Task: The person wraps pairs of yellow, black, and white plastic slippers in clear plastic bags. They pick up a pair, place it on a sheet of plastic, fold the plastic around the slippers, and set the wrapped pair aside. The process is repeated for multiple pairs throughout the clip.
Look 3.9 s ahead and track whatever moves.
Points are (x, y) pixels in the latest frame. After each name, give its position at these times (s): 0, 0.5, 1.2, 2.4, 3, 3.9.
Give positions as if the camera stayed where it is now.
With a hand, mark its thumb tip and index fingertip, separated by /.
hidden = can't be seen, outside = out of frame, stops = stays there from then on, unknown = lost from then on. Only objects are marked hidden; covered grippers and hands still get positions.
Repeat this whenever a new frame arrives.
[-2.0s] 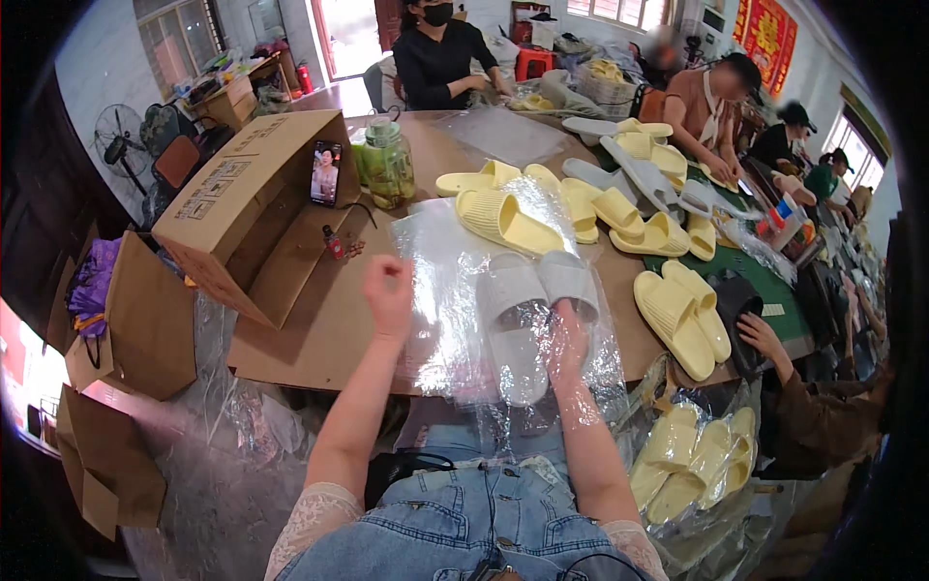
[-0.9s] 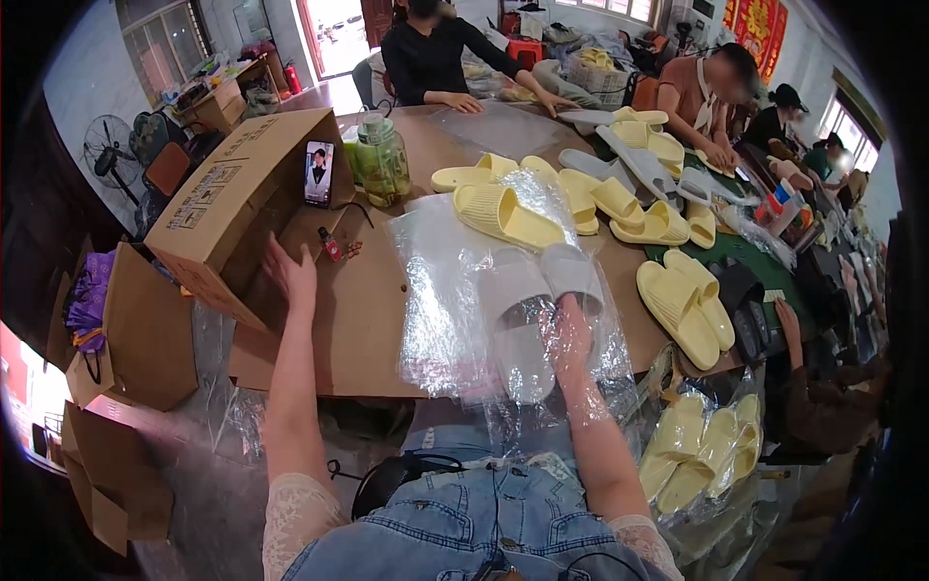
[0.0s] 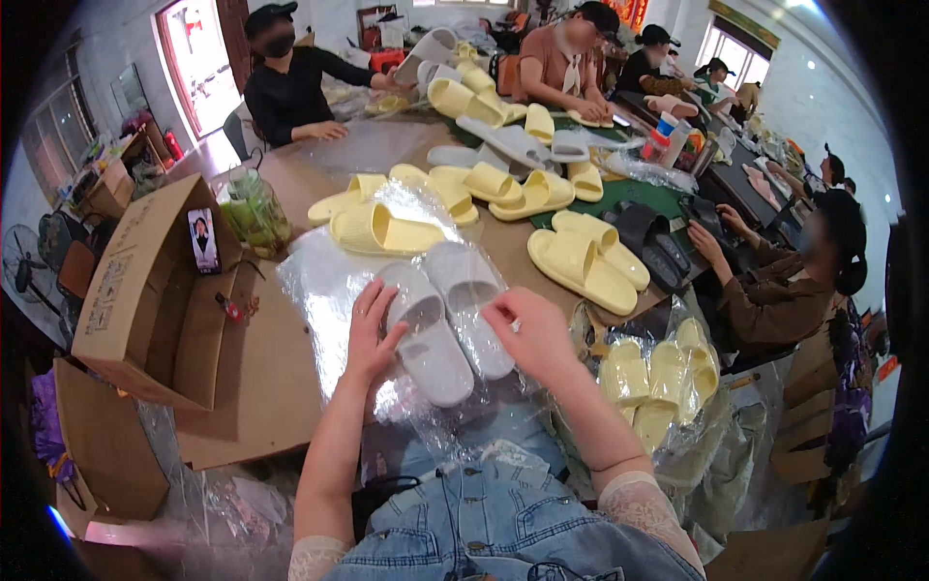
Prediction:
pair of light gray slippers: (443, 317) (455, 318) (683, 387) (671, 388) stops
pair of yellow slippers: (588, 261) (588, 261) (588, 261) (584, 258) (576, 298) (481, 379)
clear plastic bag: (450, 331) (462, 332) (683, 390) (672, 391) stops
left hand: (406, 327)/(393, 291) (376, 315)/(371, 288) (372, 306)/(371, 294) (400, 323)/(392, 308) (407, 342)/(408, 331) (436, 353)/(439, 346)
right hand: (481, 328)/(492, 317) (440, 319)/(452, 312) (687, 389)/(690, 393) (590, 254)/(600, 241) (585, 290)/(592, 284) (473, 377)/(482, 366)

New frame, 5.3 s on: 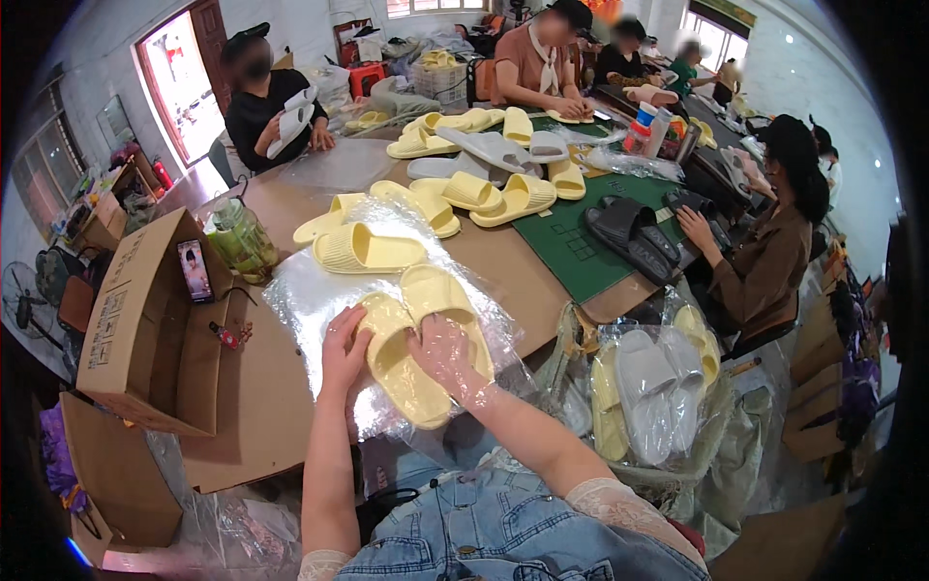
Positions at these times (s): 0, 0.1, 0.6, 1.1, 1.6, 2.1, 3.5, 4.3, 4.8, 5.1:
left hand: (368, 334)/(364, 313) (367, 335)/(364, 314) (364, 335)/(360, 314) (363, 335)/(360, 314) (363, 335)/(360, 314) (362, 334)/(360, 314) (369, 335)/(364, 314) (281, 332)/(277, 324) (256, 319)/(256, 320) (255, 319)/(255, 317)

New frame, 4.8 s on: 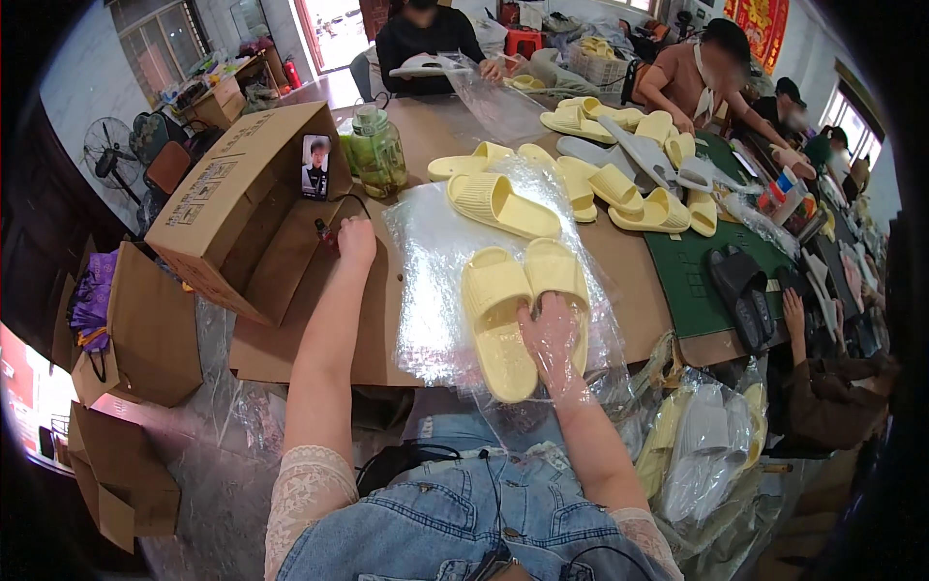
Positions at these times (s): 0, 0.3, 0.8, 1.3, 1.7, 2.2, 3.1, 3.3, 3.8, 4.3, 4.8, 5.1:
left hand: (362, 231)/(360, 232) (361, 230)/(361, 229) (447, 311)/(457, 304) outside outside (404, 284)/(401, 267) (399, 260)/(395, 245) (498, 289)/(499, 261) (482, 282)/(479, 265) stops

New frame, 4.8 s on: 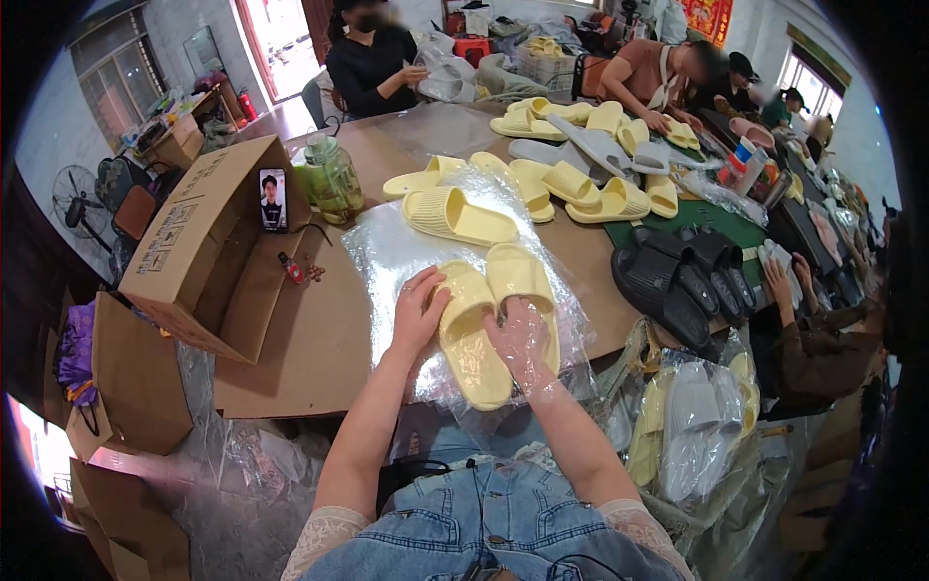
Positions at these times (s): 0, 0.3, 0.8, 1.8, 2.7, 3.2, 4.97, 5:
pair of yellow slippers: (496, 318) (499, 318) (498, 319) (495, 319) (495, 319) (496, 319) (778, 400) (771, 411)
clear plastic bag: (511, 334) (513, 334) (512, 335) (510, 335) (510, 335) (510, 335) (774, 410) (768, 419)
right hand: (488, 310)/(505, 311) (489, 311)/(505, 311) (488, 313)/(505, 314) (487, 312)/(506, 313) (487, 312)/(506, 312) (490, 342)/(509, 310) (767, 410)/(759, 413) (762, 418)/(756, 421)

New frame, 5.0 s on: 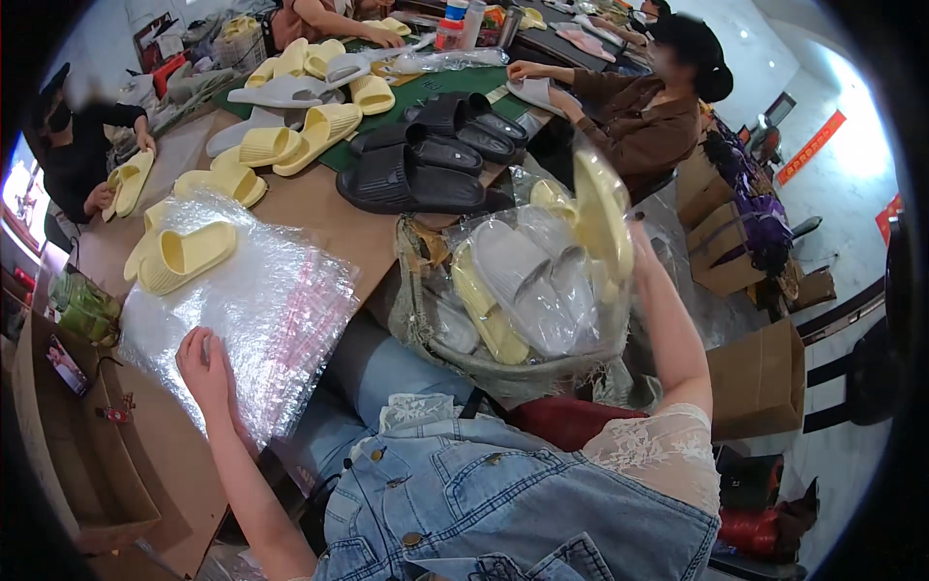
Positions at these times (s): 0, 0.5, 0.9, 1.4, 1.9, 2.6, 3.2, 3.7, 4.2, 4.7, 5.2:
pair of yellow slippers: (602, 215) (591, 269) (585, 265) (573, 271) stops
pair of black slippers: (411, 171) (411, 171) (411, 171) (411, 171) (408, 174) (383, 270) (321, 351) (339, 344) (330, 367) (301, 375) (279, 357)
clear plastic bag: (604, 225) (594, 273) (588, 271) (579, 272) stops
clear plastic bag: (247, 320) (247, 320) (247, 320) (247, 320) (247, 320) (247, 320) (219, 325) (223, 325) (233, 321) (231, 333) (259, 332)
left hand: (213, 341)/(206, 333) (215, 342)/(207, 331) (213, 345)/(205, 334) (218, 344)/(211, 334) (230, 342)/(218, 331) (236, 349)/(231, 344) (236, 354)/(233, 348) (238, 359)/(238, 353) (269, 364)/(264, 353) (284, 375)/(283, 361) (337, 386)/(336, 371)
right hand: (599, 225)/(595, 230) (595, 280)/(583, 286) (589, 308)/(596, 312) (483, 225)/(490, 220) (418, 171)/(426, 153) (404, 250)/(407, 238) (322, 338)/(332, 316) (354, 340)/(364, 320) (326, 369)/(332, 347) (310, 375)/(311, 355) (292, 361)/(304, 341)

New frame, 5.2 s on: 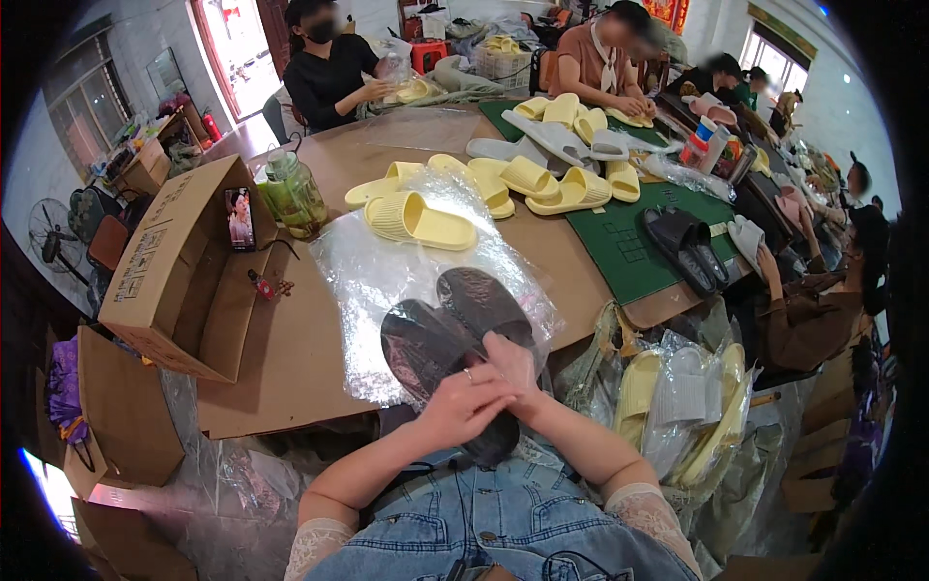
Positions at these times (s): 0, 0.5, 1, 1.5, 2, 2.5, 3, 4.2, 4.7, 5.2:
pair of black slippers: (459, 349) (467, 324) (465, 298) (472, 309) stops
clear plastic bag: (453, 320) (470, 328) (472, 320) (482, 326) stops
left hand: (508, 399)/(518, 388) (511, 411)/(523, 406) (473, 374)/(481, 358) (422, 304)/(415, 275) stops
right hand: (467, 359)/(487, 350) (481, 347)/(500, 337) (466, 299)/(484, 289) (467, 306)/(487, 293) stops

